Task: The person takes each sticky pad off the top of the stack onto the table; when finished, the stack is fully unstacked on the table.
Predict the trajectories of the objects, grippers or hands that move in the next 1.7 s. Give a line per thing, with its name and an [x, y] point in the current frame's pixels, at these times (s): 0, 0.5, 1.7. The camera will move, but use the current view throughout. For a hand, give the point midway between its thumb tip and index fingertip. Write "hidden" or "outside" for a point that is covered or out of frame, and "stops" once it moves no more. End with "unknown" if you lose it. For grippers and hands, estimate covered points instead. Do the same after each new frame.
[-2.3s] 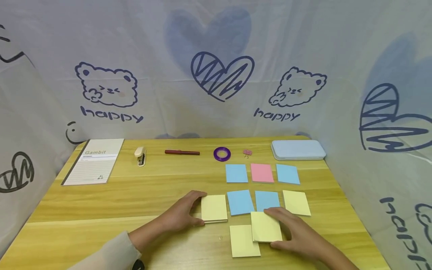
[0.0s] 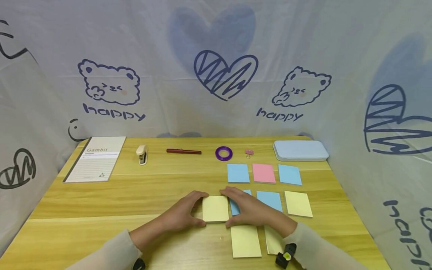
yellow sticky pad: [215, 208] [216, 208] [292, 227]
right hand: [220, 203] [220, 203] [290, 223]

